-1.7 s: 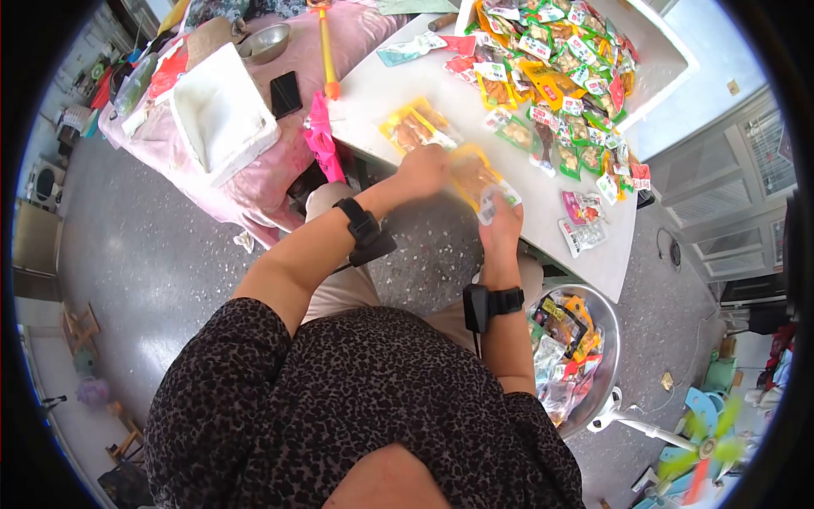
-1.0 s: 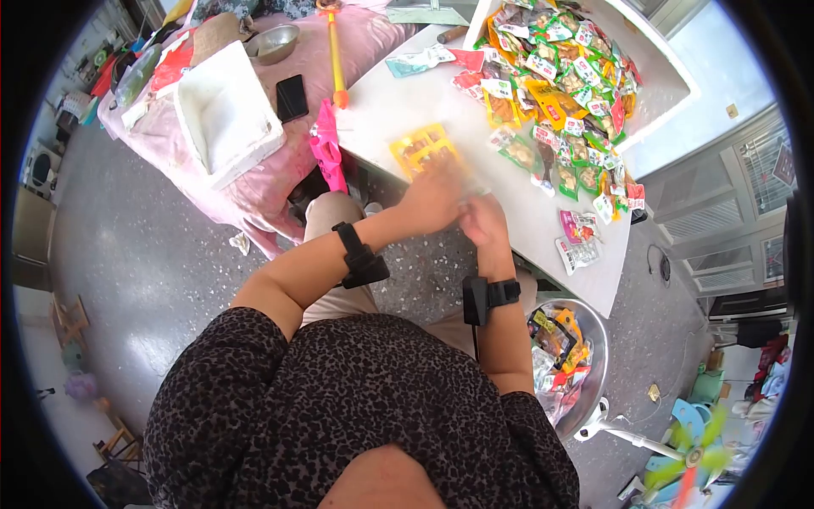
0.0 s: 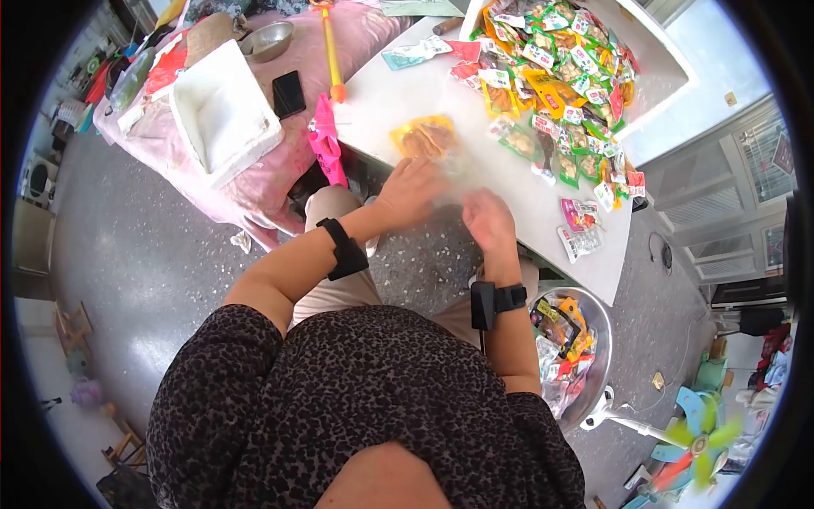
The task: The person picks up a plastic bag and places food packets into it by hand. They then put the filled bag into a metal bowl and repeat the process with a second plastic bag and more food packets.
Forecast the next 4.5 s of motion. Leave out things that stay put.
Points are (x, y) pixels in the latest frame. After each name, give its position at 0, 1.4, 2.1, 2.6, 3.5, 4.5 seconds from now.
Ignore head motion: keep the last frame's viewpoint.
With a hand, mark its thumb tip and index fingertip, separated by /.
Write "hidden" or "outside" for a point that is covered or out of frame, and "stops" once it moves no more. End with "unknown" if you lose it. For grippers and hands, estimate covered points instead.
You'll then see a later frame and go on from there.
clear plastic bag with yellow packets: (430, 148) (504, 298) (568, 350) (553, 316) (547, 319) (547, 319)
left hand: (431, 204)/(446, 183) (475, 263)/(483, 263) (369, 214)/(369, 207) (367, 212)/(365, 204) (324, 186)/(322, 168) (229, 121)/(227, 122)
right hand: (484, 195)/(483, 189) (514, 310)/(518, 307) (586, 351)/(587, 352) (538, 334)/(538, 335) (507, 272)/(513, 263) (509, 268)/(514, 261)

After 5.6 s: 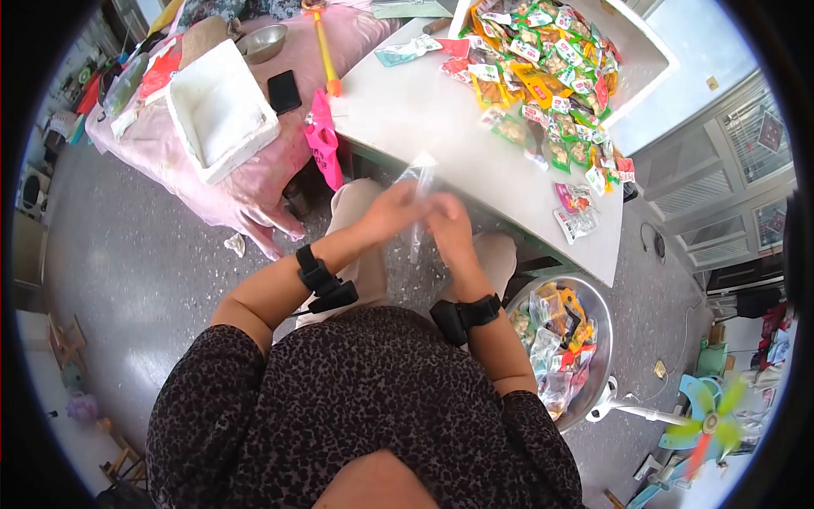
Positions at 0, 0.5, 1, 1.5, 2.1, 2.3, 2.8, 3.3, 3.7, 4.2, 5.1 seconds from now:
clear plastic bag: (415, 204) (419, 239) (421, 240) (434, 210) (410, 102) (410, 110) (398, 116) (396, 123) (405, 129) (416, 136) (419, 126)
clear packet of dark meat: (535, 134) (535, 134) (535, 134) (535, 134) (535, 134) (535, 134) (536, 131) (530, 147) (484, 176) (462, 166) (416, 123)
left hand: (429, 204)/(430, 199) (426, 205)/(433, 201) (432, 225)/(440, 205) (426, 199)/(425, 198) (427, 137)/(428, 134) (421, 144)/(420, 143) (427, 145)/(425, 143) (432, 147)/(432, 146) (437, 145)/(436, 147) (460, 162)/(457, 160) (456, 161)/(457, 159)
right hand: (427, 207)/(426, 198) (435, 213)/(432, 207) (436, 214)/(432, 215) (454, 203)/(450, 208) (446, 135)/(444, 137) (461, 141)/(463, 140) (530, 156)/(536, 144) (554, 163)/(551, 163) (518, 185)/(513, 184) (492, 167)/(486, 167) (463, 151)/(456, 146)

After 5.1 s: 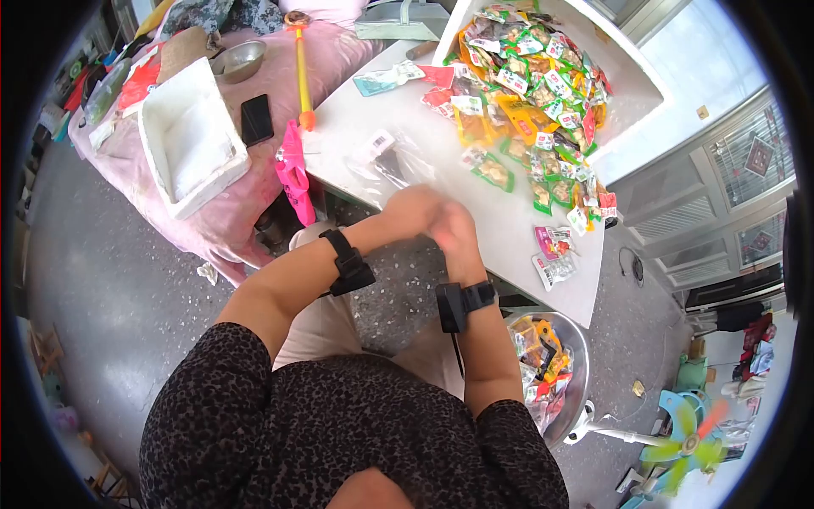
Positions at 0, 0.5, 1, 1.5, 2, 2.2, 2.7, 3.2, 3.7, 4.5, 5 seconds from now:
clear plastic bag: (394, 172) (399, 157) (405, 150) (408, 149) (412, 148) (420, 151) (428, 154) (421, 152) (416, 151) (397, 151) (397, 156)
clear packet of dark meat: (392, 165) (393, 155) (398, 150) (401, 150) (405, 149) (411, 147) (422, 147) (413, 146) (405, 149) (392, 151) (394, 152)
clear packet of dark meat: hidden hidden hidden hidden hidden hidden (588, 191) (570, 185) (562, 170) (522, 145) (505, 202)
left hand: (432, 212)/(433, 208) (435, 192)/(435, 191) (441, 189)/(442, 186) (442, 189)/(443, 186) (441, 192)/(443, 187) (441, 190)/(444, 187) (441, 190)/(446, 185) (443, 187)/(446, 184) (442, 187)/(443, 184) (436, 193)/(437, 188) (439, 187)/(437, 186)
right hand: (440, 200)/(433, 194) (524, 189)/(524, 185) (593, 200)/(594, 201) (580, 190)/(587, 194) (604, 199)/(611, 203) (608, 199)/(619, 203) (589, 184)/(595, 189) (570, 196)/(573, 195) (576, 191)/(576, 190) (531, 161)/(532, 154) (537, 214)/(541, 207)

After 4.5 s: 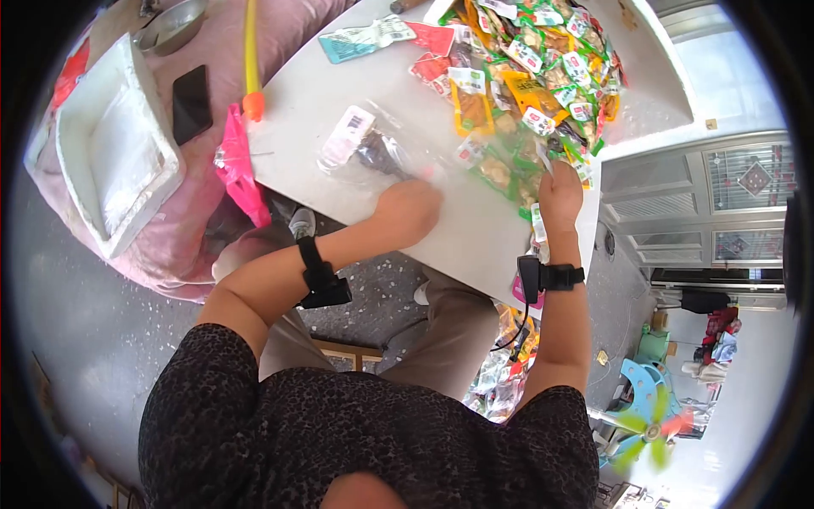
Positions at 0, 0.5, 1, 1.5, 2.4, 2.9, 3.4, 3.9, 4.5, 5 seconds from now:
clear plastic bag: (379, 150) (381, 157) (382, 161) (385, 176) (380, 159) (382, 152) (382, 152) (383, 152) (382, 160) (382, 160)
clear packet of dark meat: (541, 153) (513, 227) (480, 236) (402, 196) (375, 161) stops
clear packet of dark meat: hidden hidden hidden hidden (577, 140) (577, 140) (569, 138) (584, 172) (522, 222) (504, 283)
left hand: (431, 210)/(432, 204) (435, 206)/(432, 203) (446, 215)/(443, 209) (444, 237)/(443, 223) (438, 220)/(437, 216) (436, 216)/(437, 210) unknown
right hand: (549, 174)/(551, 166) (552, 251)/(556, 240) (509, 265)/(513, 253) (455, 241)/(449, 233) (534, 195)/(530, 191) (576, 160)/(586, 168) (575, 155)/(573, 157) (601, 193)/(604, 190) (566, 240)/(574, 222) (551, 291)/(532, 274)

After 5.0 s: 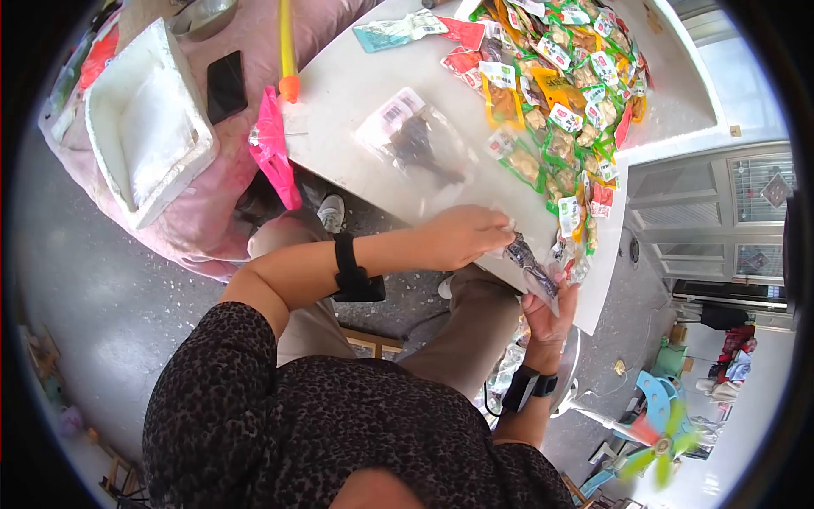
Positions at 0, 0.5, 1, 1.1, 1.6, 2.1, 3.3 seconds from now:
clear plastic bag: (417, 150) (420, 149) (419, 166) (426, 173) (437, 187) (435, 174) (455, 295)
clear packet of dark meat: (412, 145) (414, 144) (417, 159) (423, 166) hidden hidden hidden
clear packet of dark meat: (530, 265) (518, 258) (504, 265) (496, 258) (466, 225) (454, 197) (470, 371)
left hand: (485, 245)/(512, 237) (439, 216)/(445, 200) (450, 223)/(450, 213) (458, 233)/(457, 225) (463, 257)/(465, 253) (459, 251)/(466, 239) (498, 272)/(500, 271)
right hand: (575, 283)/(557, 265) (542, 275)/(540, 266) (526, 271)/(527, 263) (519, 265)/(521, 259) (481, 251)/(485, 248) (478, 222)/(479, 214) (525, 320)/(532, 301)

